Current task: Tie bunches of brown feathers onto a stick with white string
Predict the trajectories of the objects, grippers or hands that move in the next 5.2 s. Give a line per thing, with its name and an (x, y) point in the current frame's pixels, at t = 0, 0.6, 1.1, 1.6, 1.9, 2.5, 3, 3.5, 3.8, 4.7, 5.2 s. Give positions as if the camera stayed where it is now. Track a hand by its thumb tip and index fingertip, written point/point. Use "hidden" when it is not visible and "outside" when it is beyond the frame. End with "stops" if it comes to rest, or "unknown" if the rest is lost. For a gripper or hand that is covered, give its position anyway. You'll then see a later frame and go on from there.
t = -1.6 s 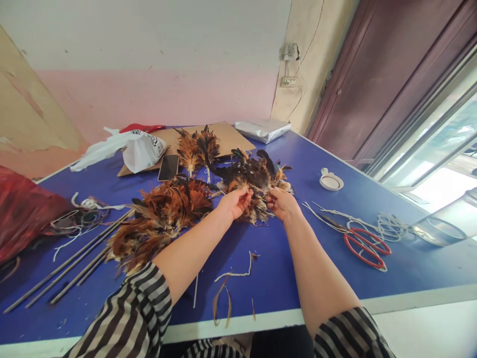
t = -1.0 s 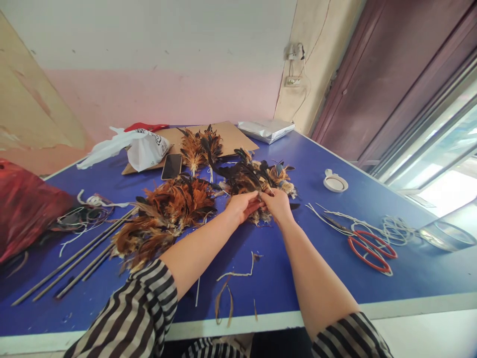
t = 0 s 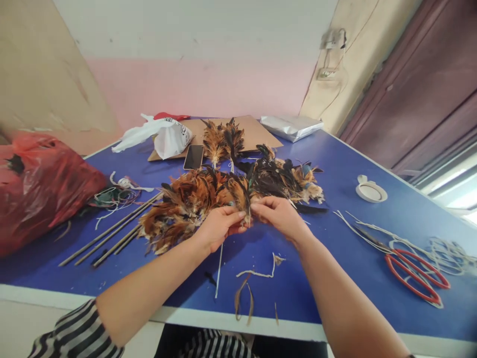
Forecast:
small bunch of brown and black feathers: (240, 194) (236, 197) (240, 199) (236, 198) (234, 200) (223, 199) (230, 196) (240, 198) (241, 198) (243, 205) (241, 207)
left hand: (247, 214)/(249, 215) (241, 218)/(242, 219) (241, 219)/(242, 222) (240, 219)/(241, 219) (243, 224)/(245, 224) (234, 215)/(232, 217) (239, 218)/(237, 220) (240, 218)/(243, 220) (242, 220)/(246, 226) (244, 224)/(244, 229) (245, 228)/(246, 233)
right hand: (254, 206)/(256, 212) (245, 210)/(250, 211) (243, 213)/(247, 213) (242, 213)/(246, 217) (240, 215)/(250, 221) (236, 227)/(235, 214) (238, 227)/(241, 220) (242, 211)/(246, 216) (243, 215)/(245, 217) (247, 222)/(250, 226) (244, 223)/(243, 219)

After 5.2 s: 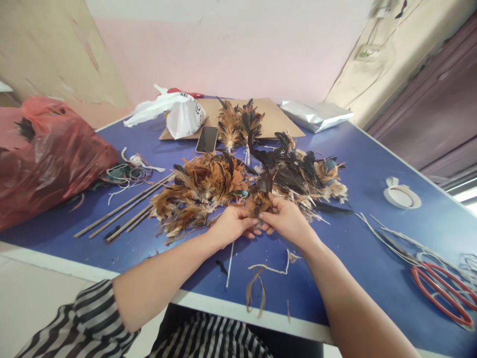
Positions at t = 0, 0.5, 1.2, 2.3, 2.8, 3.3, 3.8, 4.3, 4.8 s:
small bunch of brown and black feathers: (259, 199) (264, 195) (272, 194) (265, 190) (264, 190) (269, 187) (279, 187) (271, 190) (240, 179)
left hand: (262, 221)/(262, 226) (260, 216)/(262, 221) (264, 228)/(264, 232) (260, 224)/(268, 226) (262, 214)/(264, 218) (262, 212)/(257, 223) (261, 218)/(265, 221) (264, 224)/(262, 231) (251, 202)/(256, 200)
right hand: (261, 216)/(260, 212) (254, 212)/(258, 210) (263, 220)/(266, 219) (266, 213)/(270, 218) (259, 209)/(262, 215) (260, 212)/(259, 217) (261, 214)/(261, 212) (266, 218)/(261, 219) (258, 213)/(261, 190)

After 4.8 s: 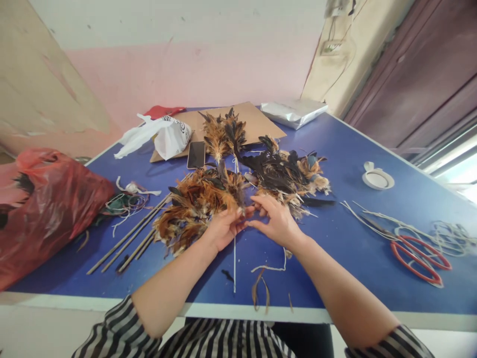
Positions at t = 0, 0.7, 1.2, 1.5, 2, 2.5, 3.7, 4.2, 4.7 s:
small bunch of brown and black feathers: (231, 193) (244, 196) (252, 198) (252, 198) (252, 197) (241, 196) (262, 201) (260, 203) (246, 198)
short piece of white string: (274, 268) (274, 268) (274, 268) (274, 268) (274, 268) (274, 268) (274, 230) (269, 228) (261, 222)
left hand: (243, 212)/(248, 210) (250, 220)/(255, 222) (255, 223)/(255, 231) (252, 222)/(254, 233) (251, 219)/(249, 229) (245, 213)/(245, 224) (255, 225)/(256, 230) (258, 227)/(257, 233) (251, 218)/(255, 219)
right hand: (251, 222)/(251, 200) (251, 223)/(253, 211) (254, 215)/(254, 220) (255, 215)/(254, 218) (256, 214)/(254, 217) (272, 246)/(268, 250) (261, 225)/(266, 229) (260, 226)/(261, 227) (257, 228)/(260, 219)

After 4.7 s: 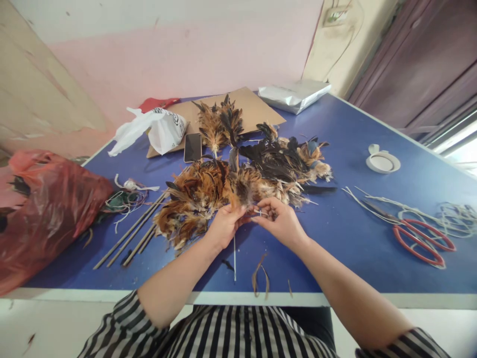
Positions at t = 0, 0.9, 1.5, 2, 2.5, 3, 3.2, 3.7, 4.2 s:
small bunch of brown and black feathers: (243, 189) (239, 187) (243, 190) (242, 190) (246, 194) (249, 194) (252, 193) stops
short piece of white string: (259, 212) (264, 208) (262, 215) (262, 220) (260, 223) (261, 224) (262, 223) stops
left hand: (248, 209)/(253, 209) (244, 207)/(248, 207) (249, 212)/(252, 213) (248, 213)/(253, 212) (250, 215)/(252, 214) stops
right hand: (255, 218)/(259, 209) (270, 210)/(268, 207) (261, 212)/(263, 217) (262, 217)/(260, 215) (264, 215)/(260, 214) (265, 215)/(260, 217) (268, 214)/(265, 215) (265, 217)/(260, 216) (268, 217)/(265, 219)

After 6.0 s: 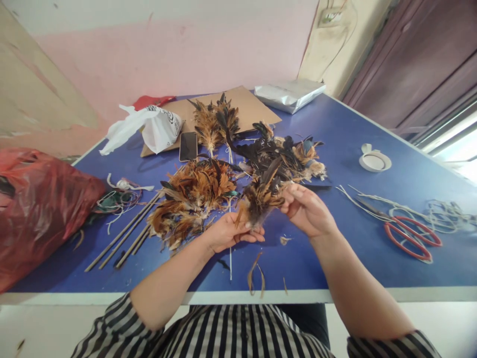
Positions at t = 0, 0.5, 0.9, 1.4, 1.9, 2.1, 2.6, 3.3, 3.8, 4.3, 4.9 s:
small bunch of brown and black feathers: (258, 199) (231, 184) (248, 193) (251, 197) (250, 193) (244, 190) (232, 184) (255, 196) (254, 195) (259, 227) (268, 192)
short piece of white string: (261, 229) (257, 243) stops
left hand: (254, 227)/(261, 231) (238, 206)/(243, 206) (247, 217)/(253, 219) (252, 220)/(254, 224) (249, 217)/(251, 221) (245, 213)/(247, 215) (239, 204)/(244, 206) (251, 219)/(249, 227) (249, 217)/(246, 226) (254, 233)/(250, 243) (248, 216)/(251, 226)
right hand: (295, 190)/(295, 196) (305, 187)/(307, 194) (277, 197)/(278, 199) (273, 200)/(274, 201) (275, 199)/(277, 200) (270, 205)/(269, 205) (259, 218)/(256, 220) (257, 218)/(255, 220) (249, 230)/(247, 234) (253, 218)/(250, 223) (260, 218)/(260, 222)

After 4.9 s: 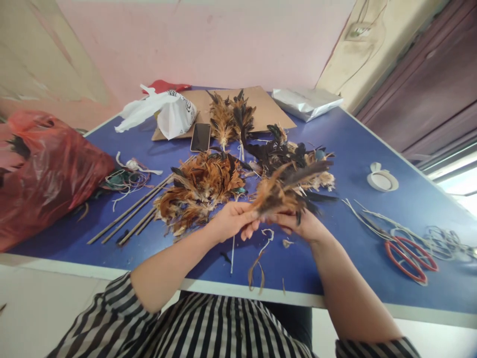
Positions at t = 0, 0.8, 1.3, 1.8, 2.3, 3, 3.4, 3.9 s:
small bunch of brown and black feathers: (282, 193) (280, 205) (268, 230) (262, 187) (266, 193) (255, 186) stops
left hand: (260, 214)/(260, 224) (255, 218)/(253, 228) (253, 233)/(256, 240) (255, 207)/(255, 214) (256, 211)/(253, 221) (254, 205)/(256, 209) (251, 205)/(255, 205) (254, 205)/(259, 207)
right hand: (269, 217)/(267, 222) (262, 219)/(256, 222) (266, 217)/(263, 223) (262, 213)/(258, 219) (261, 213)/(256, 223) (274, 208)/(265, 211) (271, 210)/(265, 212) (262, 212)/(263, 207)

